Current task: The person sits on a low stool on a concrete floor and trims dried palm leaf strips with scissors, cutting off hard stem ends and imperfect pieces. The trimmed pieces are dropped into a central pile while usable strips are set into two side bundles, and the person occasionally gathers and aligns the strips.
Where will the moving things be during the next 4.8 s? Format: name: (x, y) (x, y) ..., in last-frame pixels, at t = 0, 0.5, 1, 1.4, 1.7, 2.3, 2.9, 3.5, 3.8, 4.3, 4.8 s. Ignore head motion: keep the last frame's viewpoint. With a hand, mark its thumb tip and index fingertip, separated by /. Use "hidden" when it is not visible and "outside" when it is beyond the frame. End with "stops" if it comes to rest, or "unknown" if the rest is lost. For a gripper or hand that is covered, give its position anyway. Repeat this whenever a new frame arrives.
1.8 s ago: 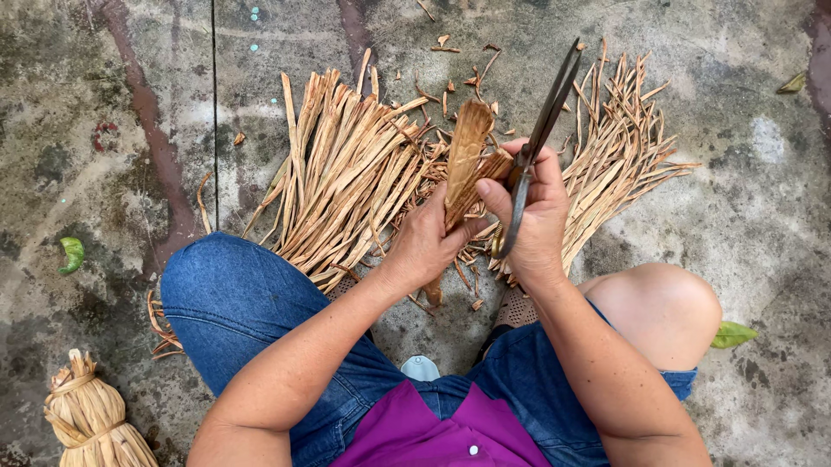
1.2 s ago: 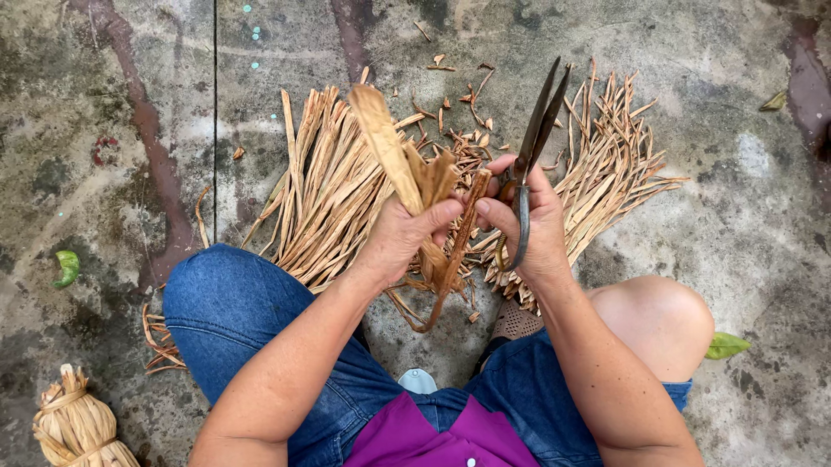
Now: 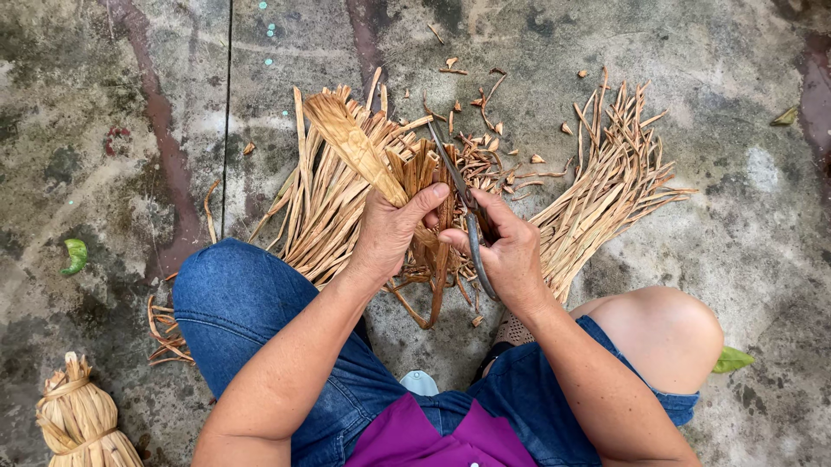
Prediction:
large metal scissors: (470, 208) (512, 184) (530, 172) (530, 178) (510, 186) (507, 220) (495, 219) (525, 171) (471, 201) (604, 159) (437, 283)
bunch of dried leaf strips with one broad strip: (413, 205) (424, 207) (454, 218) (410, 223) (440, 221) (409, 210) (399, 205) (396, 191) (448, 180) (585, 187) (402, 233)
left hand: (442, 191)/(440, 186) (449, 189)/(450, 197) (485, 231)/(467, 197) (427, 175)/(423, 188) (459, 206)/(456, 197) (433, 205)/(429, 189) (422, 202)/(419, 193) (416, 162)/(419, 164) (477, 169)/(471, 163) (464, 191)/(506, 223) (356, 101)/(373, 86)
right hand: (441, 240)/(468, 189) (469, 211)/(491, 176) (487, 198)/(507, 171) (489, 211)/(505, 174) (473, 216)/(485, 179) (492, 253)/(491, 204) (479, 249)/(480, 222) (491, 211)/(503, 175) (433, 243)/(455, 181) (523, 198)/(562, 159) (428, 316)/(421, 273)

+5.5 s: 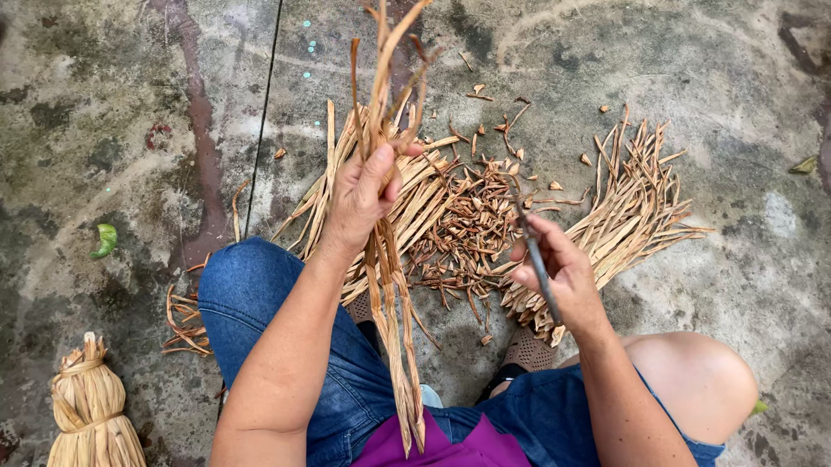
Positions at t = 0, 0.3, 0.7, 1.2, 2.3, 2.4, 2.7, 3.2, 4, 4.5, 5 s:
large metal scissors: (530, 243) (489, 239) (487, 236) (483, 238) (507, 237) (506, 236) (531, 211) (540, 211) (560, 199) (484, 237) (537, 208)
bunch of dried leaf strips with one broad strip: (379, 214) (390, 233) (384, 235) (385, 237) (379, 231) (375, 229) (372, 223) (375, 230) (371, 235) (358, 217) (372, 227)
left hand: (385, 148)/(416, 153) (413, 170)/(438, 173) (415, 180)/(412, 220) (418, 182)/(412, 224) (389, 181)/(421, 194) (383, 181)/(420, 195) (369, 178)/(409, 195) (380, 190)/(414, 212) (378, 195)/(411, 217) (350, 167)/(391, 182) (397, 180)/(424, 191)
right hand: (511, 273)/(517, 220) (482, 284)/(493, 226) (476, 276)/(493, 224) (474, 278)/(492, 224) (492, 274)/(494, 231) (492, 273)/(495, 232) (524, 242)/(510, 213) (522, 233)/(516, 217) (536, 216)/(536, 209) (491, 249)/(461, 239) (518, 221)/(509, 216)

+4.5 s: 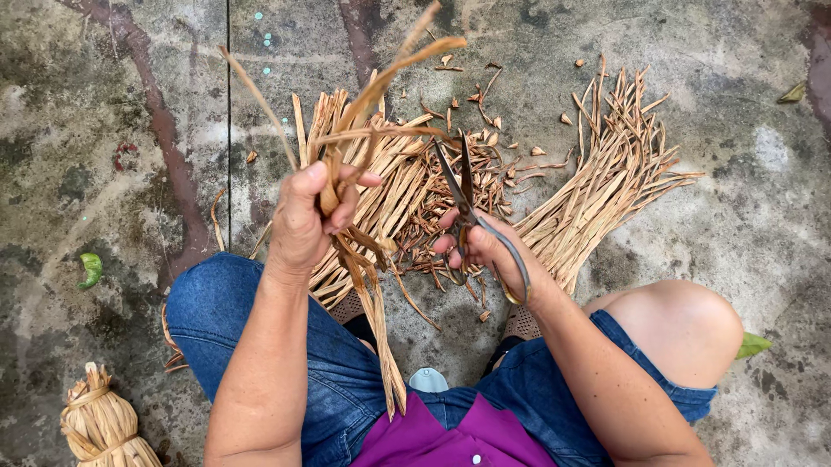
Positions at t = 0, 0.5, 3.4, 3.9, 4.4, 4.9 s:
large metal scissors: (467, 215) (518, 178) (766, 255) (693, 137) (527, 181) (464, 209)
bunch of dried leaf strips with one broad strip: (335, 214) (352, 221) hidden hidden hidden hidden
bunch of long dried leaf strips: hidden hidden (362, 210) (337, 169) (475, 202) (437, 208)
left hand: (317, 164)/(363, 173) (369, 170)/(401, 177) (356, 244)/(341, 235) (346, 168)/(345, 166) (455, 255)/(445, 230) (452, 189)/(458, 173)
right hand: (475, 228)/(446, 221) (500, 195)/(492, 190) (816, 218)/(793, 213) (681, 134)/(674, 127) (504, 150)/(494, 145) (432, 222)/(450, 174)

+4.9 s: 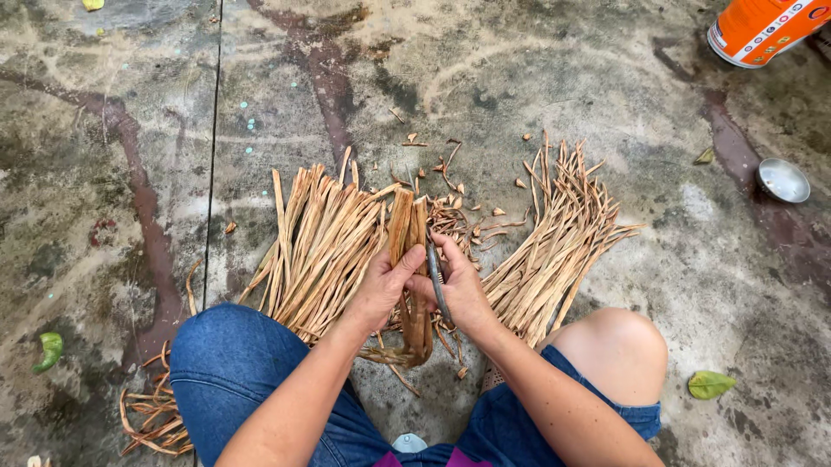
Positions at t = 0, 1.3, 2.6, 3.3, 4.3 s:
large metal scissors: (435, 266) (485, 222) (445, 254) (459, 248) (487, 231)
bunch of long dried leaf strips: (410, 266) (420, 277) (397, 269) (400, 270) (419, 285)
left hand: (422, 248)/(428, 233) (434, 264)/(436, 244) (412, 250)/(408, 236) (416, 254)/(413, 241) (443, 279)/(444, 255)
right hand: (406, 279)/(421, 234) (459, 253)/(473, 211) (426, 296)/(448, 237) (434, 278)/(446, 238) (455, 261)/(471, 227)

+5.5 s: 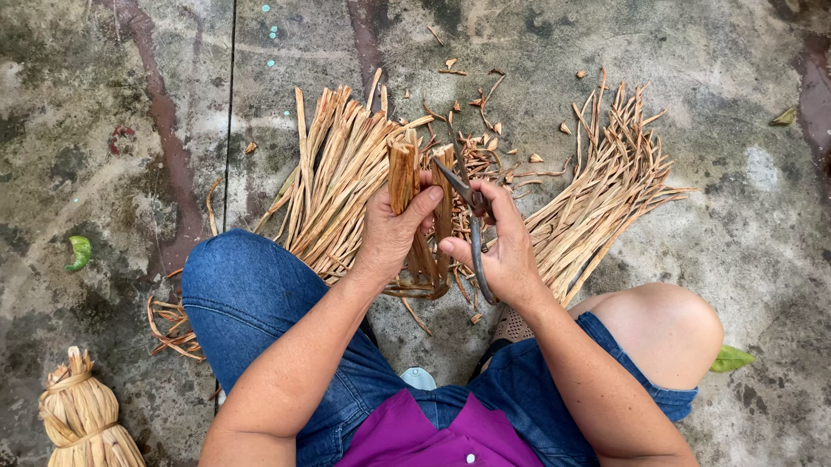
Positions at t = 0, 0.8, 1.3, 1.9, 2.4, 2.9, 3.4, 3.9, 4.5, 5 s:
large metal scissors: (473, 208) (496, 202) (510, 197) (516, 184) (471, 217) (471, 218) (510, 207) (536, 190) (528, 192) (489, 212)
bunch of long dried leaf strips: (419, 218) (421, 216) (457, 216) (449, 225) (424, 214) (426, 217) (433, 228) (459, 234) (444, 220) (429, 218)
left hand: (437, 194)/(437, 185) (440, 195)/(449, 188) (473, 224)/(453, 195) (473, 230)/(472, 209) (440, 195)/(441, 190) (444, 195)/(444, 194) (454, 206)/(450, 191) (482, 252)/(474, 185) (467, 223)/(461, 200) (442, 196)/(441, 187)
right hand: (439, 245)/(472, 182) (459, 220)/(476, 189) (459, 225)/(489, 186) (474, 214)/(495, 179) (442, 246)/(465, 195) (443, 239)/(455, 208) (462, 227)/(484, 196) (493, 214)/(513, 179) (477, 220)/(504, 181) (451, 239)/(481, 184)

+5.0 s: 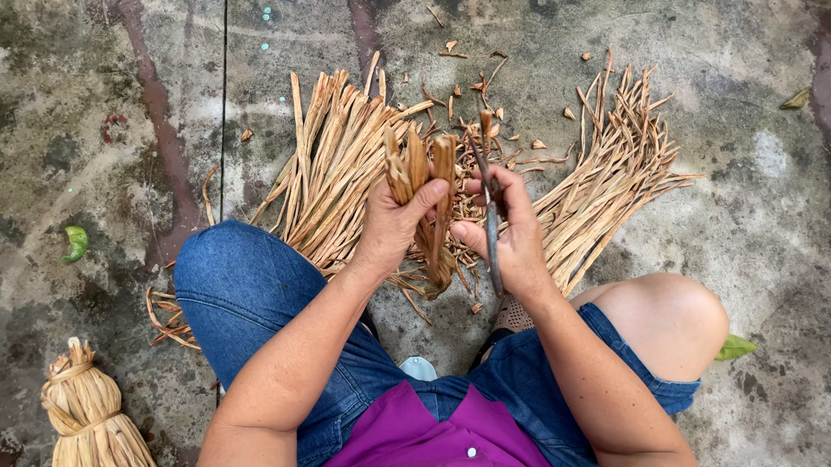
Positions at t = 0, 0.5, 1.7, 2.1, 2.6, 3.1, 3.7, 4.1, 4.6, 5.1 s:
large metal scissors: (490, 201) (468, 206) (615, 150) (532, 214) (422, 305) (504, 222) (480, 204) (474, 212) (475, 213) (491, 195)
bunch of long dried leaf strips: (428, 208) (424, 208) (580, 171) (450, 221) (378, 193) (352, 183) (377, 200) (375, 199) (375, 200) (361, 201)
left hand: (441, 185)/(440, 176) (443, 186)/(442, 185) (463, 197)/(503, 221) (368, 100)/(386, 97) (339, 55)/(361, 46) (378, 109)/(390, 107) (415, 155)/(410, 174) (410, 159)/(407, 178) (414, 164)/(392, 193) (400, 160)/(399, 181)
right hand: (450, 229)/(481, 172) (439, 238)/(463, 187) (547, 173)/(590, 141) (466, 255)/(487, 213) (444, 321)/(413, 292) (478, 239)/(486, 200) (460, 231)/(467, 195) (452, 239)/(456, 212) (453, 241)/(461, 213) (477, 210)/(469, 198)

